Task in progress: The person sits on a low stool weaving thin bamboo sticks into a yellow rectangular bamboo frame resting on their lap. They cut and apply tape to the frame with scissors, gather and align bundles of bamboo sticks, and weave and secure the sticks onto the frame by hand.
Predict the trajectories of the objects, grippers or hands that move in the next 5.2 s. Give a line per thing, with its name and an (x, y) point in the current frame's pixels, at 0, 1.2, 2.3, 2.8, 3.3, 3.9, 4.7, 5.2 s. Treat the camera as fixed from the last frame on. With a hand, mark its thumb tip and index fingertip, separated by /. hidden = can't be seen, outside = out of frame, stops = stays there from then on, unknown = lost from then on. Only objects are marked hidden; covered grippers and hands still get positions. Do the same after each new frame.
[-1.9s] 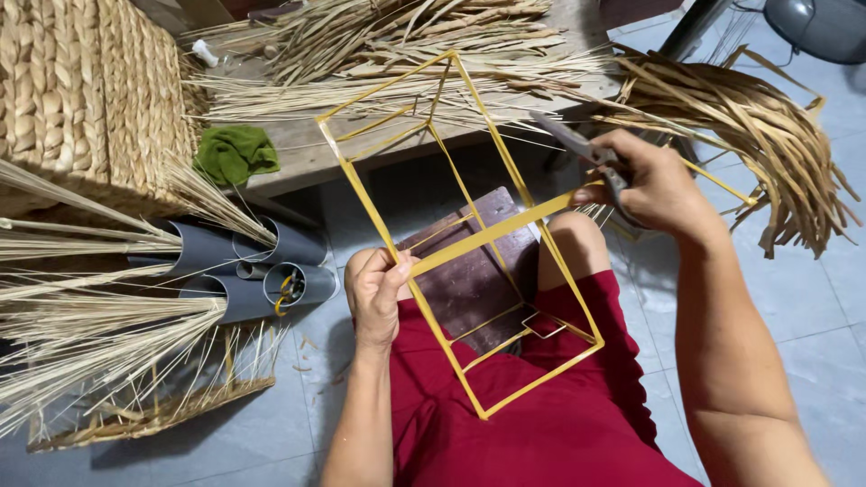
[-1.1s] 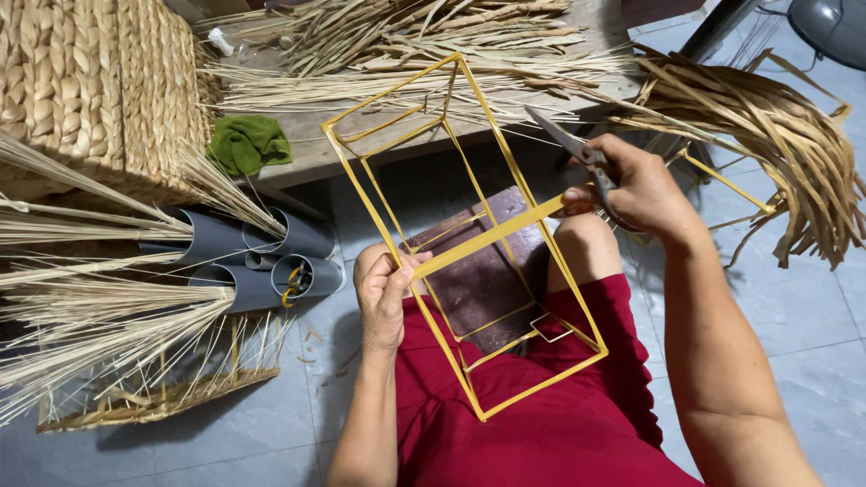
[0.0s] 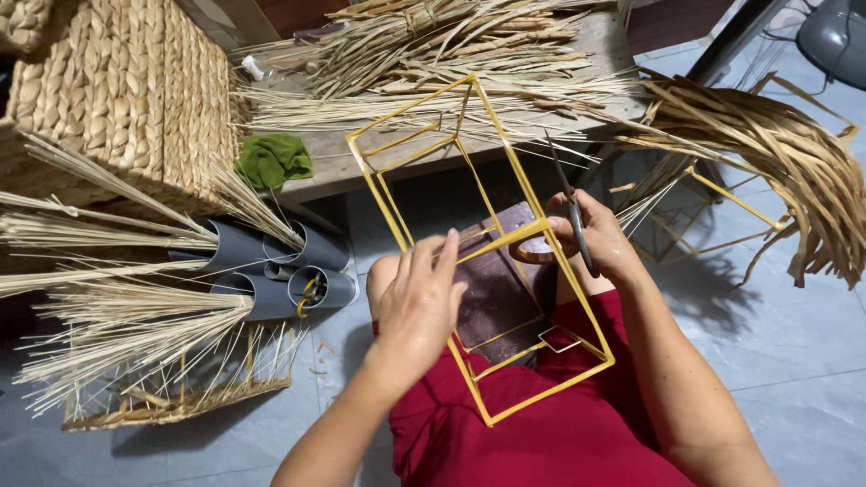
metal scissors: (572, 208) (613, 210) (621, 313) (597, 277) (634, 235) (540, 213) (591, 333) (732, 183)
roll of yellow tape: (536, 248) (564, 229) (605, 198) (612, 198) (576, 78) (344, 279) (532, 342) (635, 145)
left hand: (461, 290)/(454, 238) (558, 205)/(552, 184) (569, 218)/(572, 204) (570, 221)/(574, 204) (569, 133)/(565, 112) (365, 322)/(344, 287) (484, 375)/(487, 352) (448, 313)/(429, 289)
right hand: (548, 222)/(552, 208) (582, 222)/(591, 198) (593, 322)/(586, 300) (575, 288)/(563, 270) (599, 246)/(613, 230) (530, 231)/(532, 213) (554, 339)/(546, 297) (694, 164)/(709, 131)

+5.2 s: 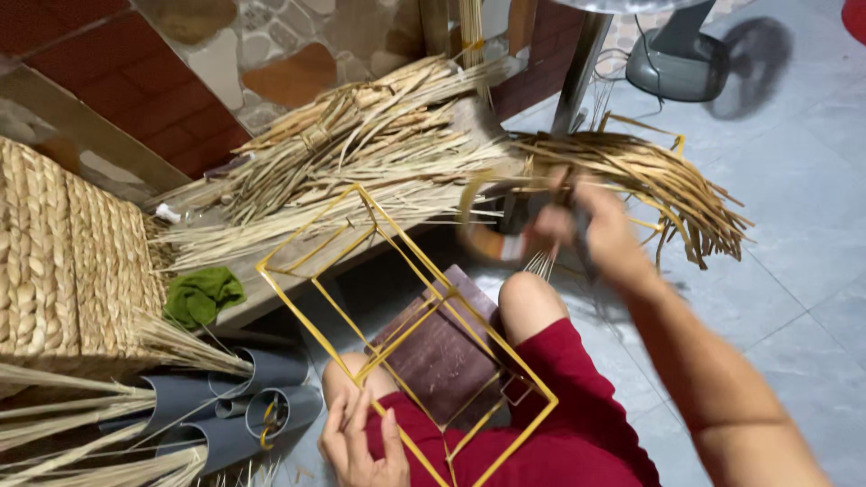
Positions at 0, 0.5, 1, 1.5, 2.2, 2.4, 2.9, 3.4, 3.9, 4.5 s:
yellow rectangular frame: (409, 335) (408, 322) (401, 328) (404, 321) (393, 317) (396, 320) (407, 334) (402, 331) (410, 326) (408, 324)
metal scissors: (579, 227) outside (654, 45) (504, 174) (453, 167) (467, 172) stops
roll of yellow tape: (498, 216) outside hidden hidden hidden hidden hidden hidden hidden hidden
left hand: (391, 408)/(363, 392) (400, 404)/(356, 384) (398, 415)/(415, 416) (399, 425)/(396, 401) (354, 398)/(328, 376) (314, 349)/(288, 332) (348, 345)/(346, 314) (265, 277)/(308, 253) (301, 301)/(288, 282) (347, 373)/(381, 390)
right hand: (545, 221)/(547, 193) outside (664, 11)/(680, 2) (492, 188)/(506, 164) (429, 170)/(435, 165) (419, 238)/(404, 233) (445, 280)/(423, 270) (456, 286)/(440, 277) (467, 294)/(452, 287) (465, 298)/(427, 259)

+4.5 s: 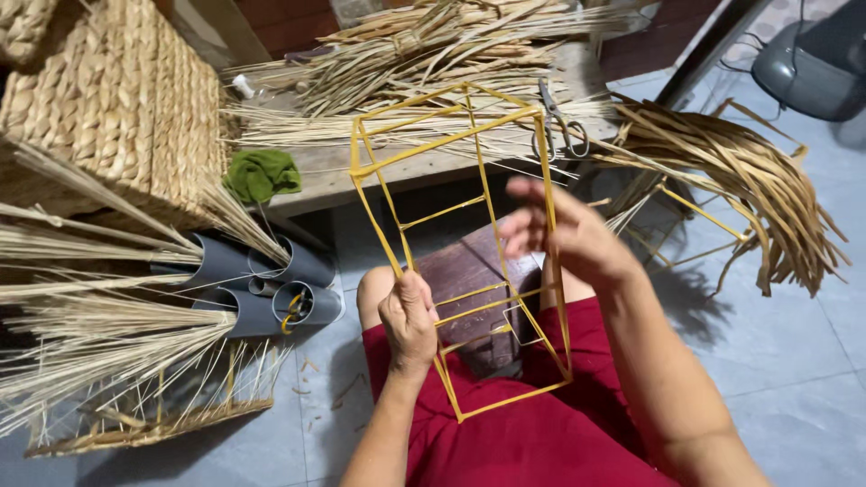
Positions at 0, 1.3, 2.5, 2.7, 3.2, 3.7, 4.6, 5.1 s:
yellow rectangular frame: (467, 250) (460, 227) (502, 256) (494, 260) (507, 282) (524, 265) (491, 249) (495, 253)
left hand: (400, 277)/(424, 305) (387, 225)/(415, 228) (458, 328)/(456, 324) (441, 327)/(430, 321) (417, 322)/(403, 322) (445, 304)/(429, 299) (407, 317)/(404, 312) (377, 298)/(359, 283)
right hand: (546, 234)/(513, 187) (540, 304)/(515, 296) (556, 334)/(542, 317) (620, 300)/(608, 279) (679, 271)/(665, 251) (681, 267)/(671, 248) (622, 282)/(633, 257) (629, 292)/(632, 268)

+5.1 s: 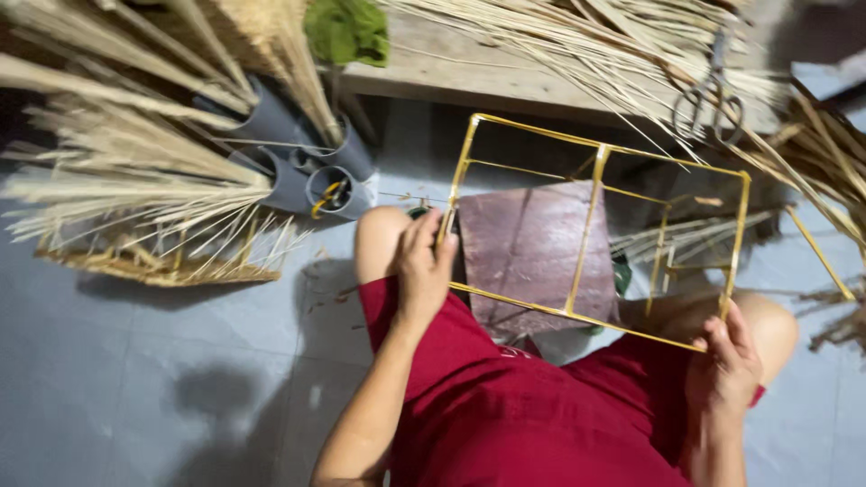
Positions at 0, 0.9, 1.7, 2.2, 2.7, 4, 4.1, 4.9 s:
yellow rectangular frame: (595, 233) (629, 230) (599, 216) (595, 219) (595, 207) stops
square reddish wooden stool: (536, 257) (543, 259) (552, 238) stops
gray pipe holder with sticks: (300, 162) (300, 162) (300, 162) (300, 162) (300, 162) (296, 162) (299, 165) (338, 167)
left hand: (449, 237)/(433, 211) (490, 259)/(483, 264) (505, 260)/(502, 265) (524, 332)/(535, 313) (240, 127)/(238, 109) (259, 121)/(255, 123) (263, 134)/(260, 134) (325, 145)/(318, 137)
right hand: (715, 324)/(728, 299) (775, 362)/(785, 334) (739, 316)/(744, 288) (719, 303)/(731, 284) (694, 270)/(724, 251) (679, 299)/(691, 296) (683, 300)/(694, 298) (699, 294)/(692, 274)

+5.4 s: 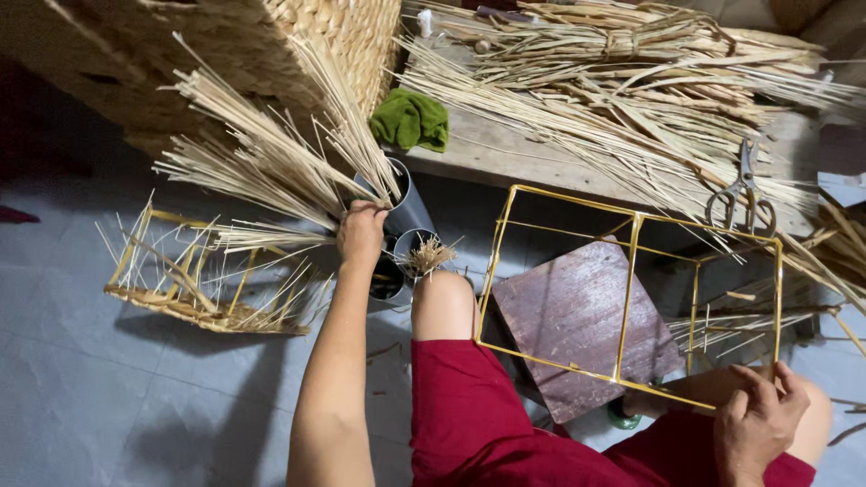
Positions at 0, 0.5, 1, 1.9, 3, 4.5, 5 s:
bundle of thin bamboo sticks: (349, 122) (349, 122) (358, 106) (366, 92) (500, 83) (644, 127) (673, 184)
bundle of long bamboo sticks: (264, 133) (264, 133) (264, 133) (264, 133) (264, 133) (150, 207) (157, 165)
left hand: (388, 209)/(381, 204) (444, 209)/(436, 188) (380, 160)/(372, 152) (403, 97)/(395, 104) (521, 132)/(506, 103) (289, 188)/(294, 212) (291, 169)/(288, 160)
right hand: (746, 397)/(737, 377) (744, 397)/(736, 377) (744, 397)/(736, 375) (743, 392)/(737, 372) (649, 308)/(665, 267) (549, 157)/(538, 158) (662, 196)/(644, 190)

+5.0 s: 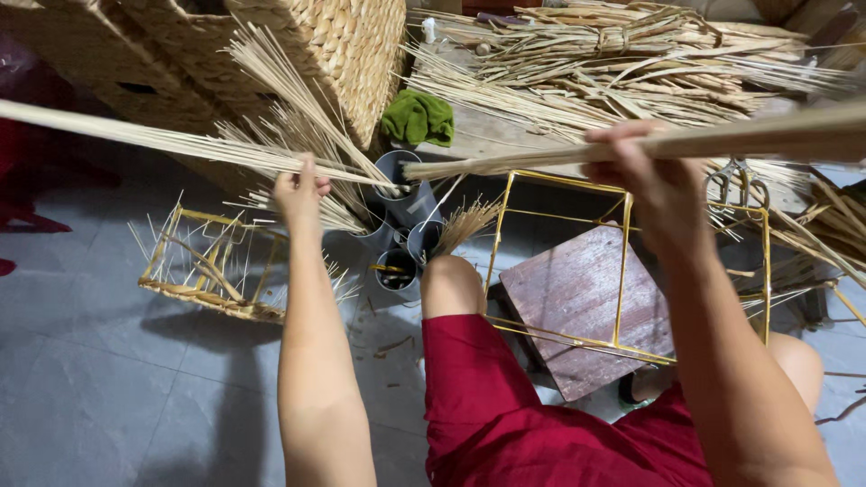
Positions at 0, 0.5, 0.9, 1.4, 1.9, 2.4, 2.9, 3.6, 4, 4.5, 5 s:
bundle of thin bamboo sticks: (649, 146) (721, 224) (732, 307) (672, 389) (688, 445) (599, 399) (599, 454) (569, 446) (586, 456) (572, 448) (581, 449)
bundle of long bamboo sticks: (196, 146) (311, 102) (331, 144) stops
left hand: (309, 152)/(307, 146) (392, 167)/(365, 141) (496, 282)/(495, 278) (578, 346)/(593, 332) outside (614, 439)/(612, 417) outside/(596, 462) (573, 482)/(572, 457) outside/(583, 461) (572, 483)/(569, 462) outside/(578, 460)
right hand: (630, 144)/(615, 141) outside outside/(841, 354) (784, 454)/(753, 408) (718, 448)/(687, 423) (567, 456)/(567, 428) (675, 484)/(670, 467) (666, 482)/(651, 457) (637, 473)/(630, 468) (653, 475)/(636, 469) (667, 484)/(644, 455)

